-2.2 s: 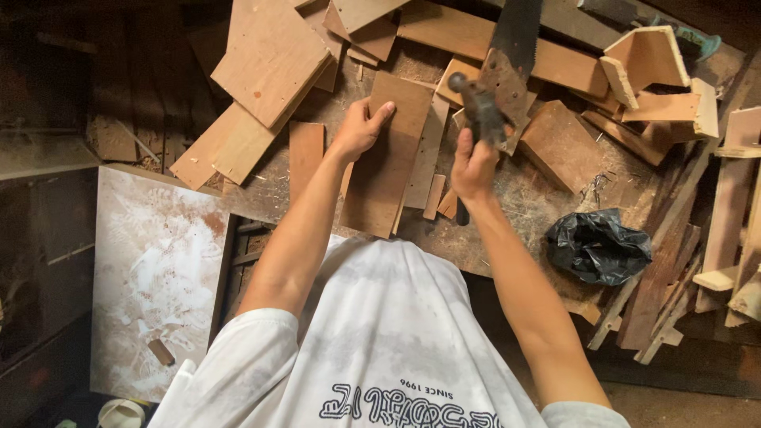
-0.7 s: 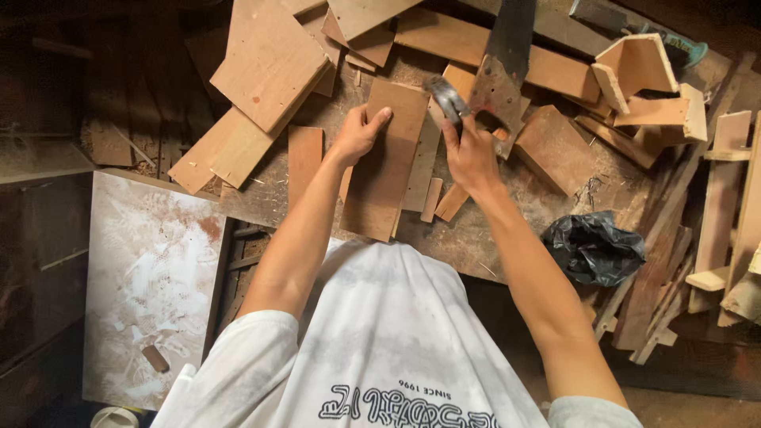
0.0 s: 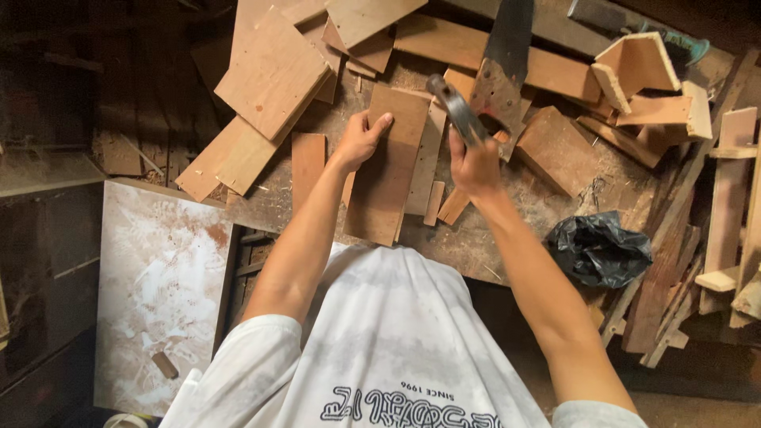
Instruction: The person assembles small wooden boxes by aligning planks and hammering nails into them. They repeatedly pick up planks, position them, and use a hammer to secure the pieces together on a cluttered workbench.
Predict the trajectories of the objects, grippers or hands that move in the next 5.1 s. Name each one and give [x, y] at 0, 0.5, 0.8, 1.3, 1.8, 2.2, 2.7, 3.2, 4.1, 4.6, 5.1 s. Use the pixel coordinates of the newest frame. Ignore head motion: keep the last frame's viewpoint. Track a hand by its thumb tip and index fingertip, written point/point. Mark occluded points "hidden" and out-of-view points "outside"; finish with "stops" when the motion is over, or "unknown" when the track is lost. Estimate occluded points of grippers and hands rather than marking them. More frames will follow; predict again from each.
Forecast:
claw hammer with black handle: [464, 121] [457, 120] [457, 122] [462, 129] [457, 124] [472, 128] [484, 152] [469, 214] [527, 235] stops
partly assembled wooden box of joined planks: [388, 164] [387, 168] [387, 168] [389, 171] [386, 170] [388, 171] [424, 144] [461, 140] [425, 140] stops
left hand: [390, 117]/[389, 125] [392, 117]/[393, 121] [391, 118]/[393, 121] [392, 119]/[394, 121] [391, 120]/[392, 124] [390, 120]/[393, 123] [430, 124]/[424, 117] [462, 182]/[466, 173] [406, 84]/[416, 81] [426, 111]/[430, 110] [426, 113]/[428, 111]
right hand: [452, 131]/[452, 126] [447, 133]/[455, 137] [447, 132]/[459, 137] [448, 135]/[452, 126] [447, 137]/[453, 138] [454, 131]/[458, 132] [474, 134]/[465, 148] [456, 158]/[454, 149] [468, 130]/[450, 123] [462, 118]/[446, 114] [466, 122]/[446, 120]

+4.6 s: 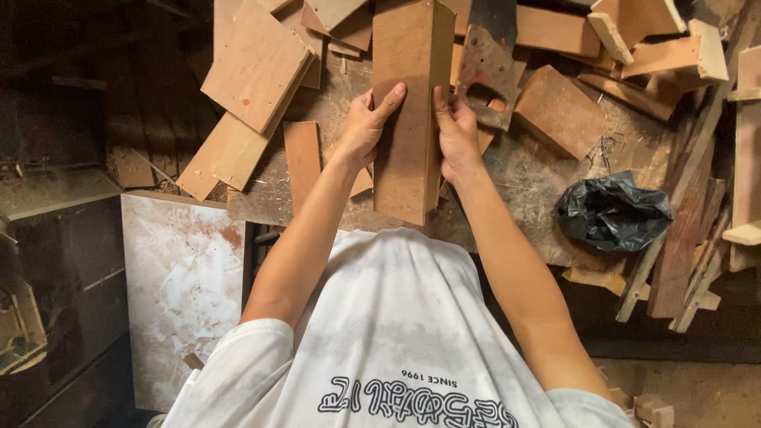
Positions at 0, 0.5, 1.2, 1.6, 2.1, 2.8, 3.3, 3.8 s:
partly assembled wooden box of joined planks: [411, 113] [410, 118] [398, 119] [399, 131] [392, 150] [376, 157] [364, 157] [332, 157]
left hand: [401, 88]/[409, 87] [401, 90]/[407, 89] [392, 101]/[394, 96] [372, 135]/[369, 26] [374, 172]/[378, 118] [386, 172]/[387, 135] [392, 163]/[391, 128] [401, 157]/[398, 109]
right hand: [440, 90]/[426, 88] [444, 94]/[427, 95] [407, 127]/[412, 104] [395, 162]/[394, 104] [424, 182]/[424, 129] [415, 171]/[418, 133] [424, 155]/[437, 118] [510, 165]/[514, 163]

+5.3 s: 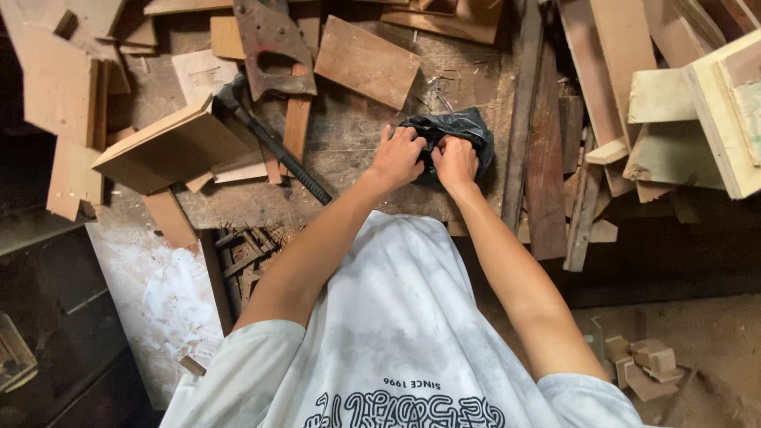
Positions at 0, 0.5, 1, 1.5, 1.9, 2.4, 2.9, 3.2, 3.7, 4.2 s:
claw hammer with black handle: [269, 139] [269, 139] [269, 139] [269, 139] [269, 139] [269, 139] [269, 139] [269, 139] [269, 139] [231, 143]
partly assembled wooden box of joined planks: [172, 147] [172, 147] [172, 147] [172, 147] [184, 160] [186, 179] [189, 179] [186, 181] [185, 184] [177, 186]
left hand: [419, 164]/[420, 148] [383, 139]/[386, 131] [340, 132]/[345, 124] [204, 137]/[210, 134] [173, 140]/[169, 135] [191, 161]/[186, 160] [191, 156]/[188, 154] [186, 151]/[184, 151] [180, 152]/[176, 150] [183, 156]/[178, 154]
right hand: [435, 149]/[441, 146] [436, 142]/[444, 142] [349, 137]/[346, 132] [246, 139]/[251, 123] [219, 151]/[224, 121] [228, 166]/[229, 144] [228, 157]/[233, 141] [219, 150]/[223, 137] [216, 150]/[217, 140] [245, 148]/[246, 123]

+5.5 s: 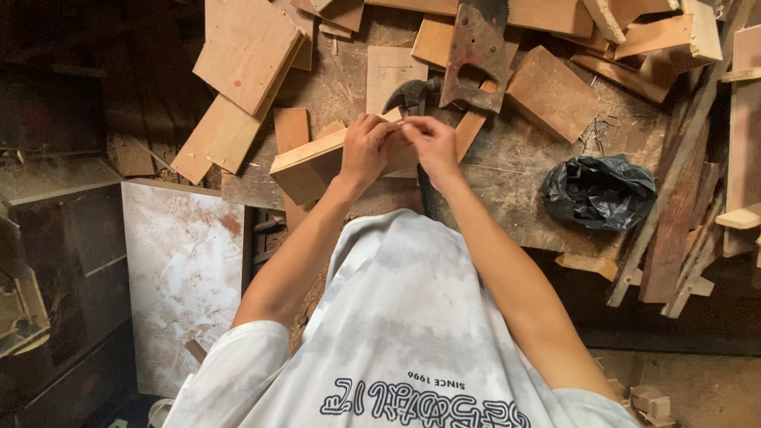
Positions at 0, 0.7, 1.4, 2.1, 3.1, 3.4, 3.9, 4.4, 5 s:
claw hammer with black handle: [421, 149] [421, 131] [423, 123] [425, 90] [435, 104] [433, 102] [437, 102] [436, 90] [433, 79]
partly assembled wooden box of joined planks: [341, 157] [338, 160] [331, 156] [347, 142] [358, 144] [356, 143] [354, 142] [352, 146] [354, 152]
left hand: [396, 136]/[395, 128] [379, 139]/[383, 132] [379, 130]/[377, 127] [374, 106]/[369, 101] [390, 108]/[386, 100] [390, 109]/[385, 102] [390, 109]/[386, 103] stops
right hand: [408, 129]/[406, 122] [415, 139]/[429, 123] [395, 134]/[405, 130] [400, 94]/[419, 88] [411, 107]/[423, 100] [409, 106]/[419, 96] [409, 107]/[418, 93] [410, 104]/[410, 85] [412, 97]/[407, 89]

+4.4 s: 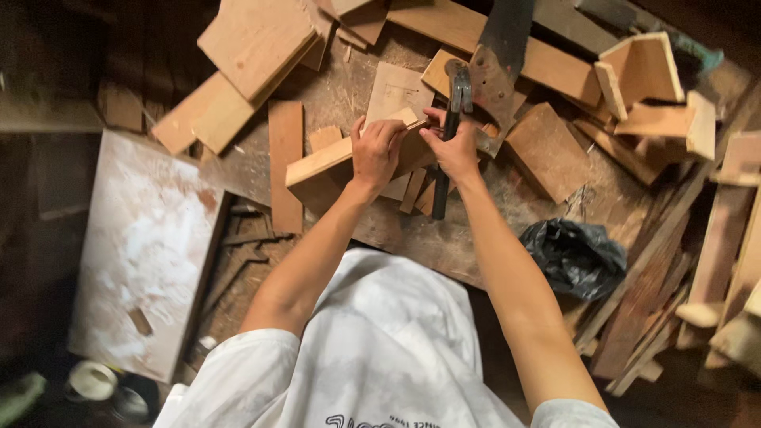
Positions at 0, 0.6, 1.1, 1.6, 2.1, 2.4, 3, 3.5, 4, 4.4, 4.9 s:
claw hammer with black handle: [451, 126] [450, 114] [450, 116] [450, 113] [451, 114] [475, 119] [458, 177] [442, 180] [447, 183] [475, 156] [458, 148]
left hand: [403, 131]/[401, 126] [407, 129]/[406, 125] [418, 132]/[419, 128] [410, 133]/[420, 130] [411, 130]/[417, 128] [411, 130]/[415, 127] [412, 134]/[413, 128] [407, 130]/[412, 127] [411, 131]/[410, 128] [415, 129]/[409, 123] [419, 146]/[403, 121]
right hand: [422, 131]/[425, 113] [425, 125]/[422, 116] [423, 125]/[430, 122] [422, 127]/[422, 117] [421, 125]/[437, 122] [453, 125]/[470, 132] [451, 175]/[453, 176] [435, 180]/[445, 176] [440, 183]/[448, 180] [450, 158]/[461, 165] [429, 139]/[439, 139]

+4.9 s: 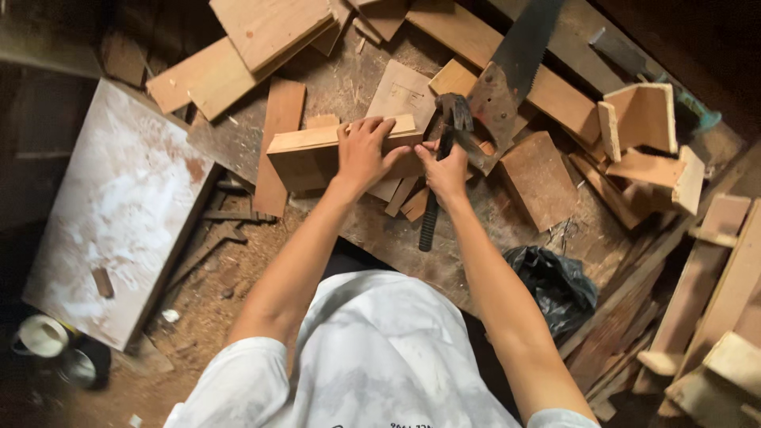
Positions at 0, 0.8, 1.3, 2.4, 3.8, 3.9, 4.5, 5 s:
claw hammer with black handle: [442, 157] [463, 156] [496, 187] [489, 230] [476, 228] stops
partly assembled wooden box of joined planks: [342, 156] [377, 166] [433, 169] [454, 230] [442, 226] stops
left hand: [404, 149]/[391, 122] [380, 140]/[379, 133] [440, 160]/[435, 139] [455, 184]/[466, 187] [453, 193]/[453, 166] stops
right hand: [415, 143]/[425, 144] [441, 137]/[457, 141] [473, 158]/[495, 175] [479, 215]/[489, 222] [465, 208]/[477, 219] stops

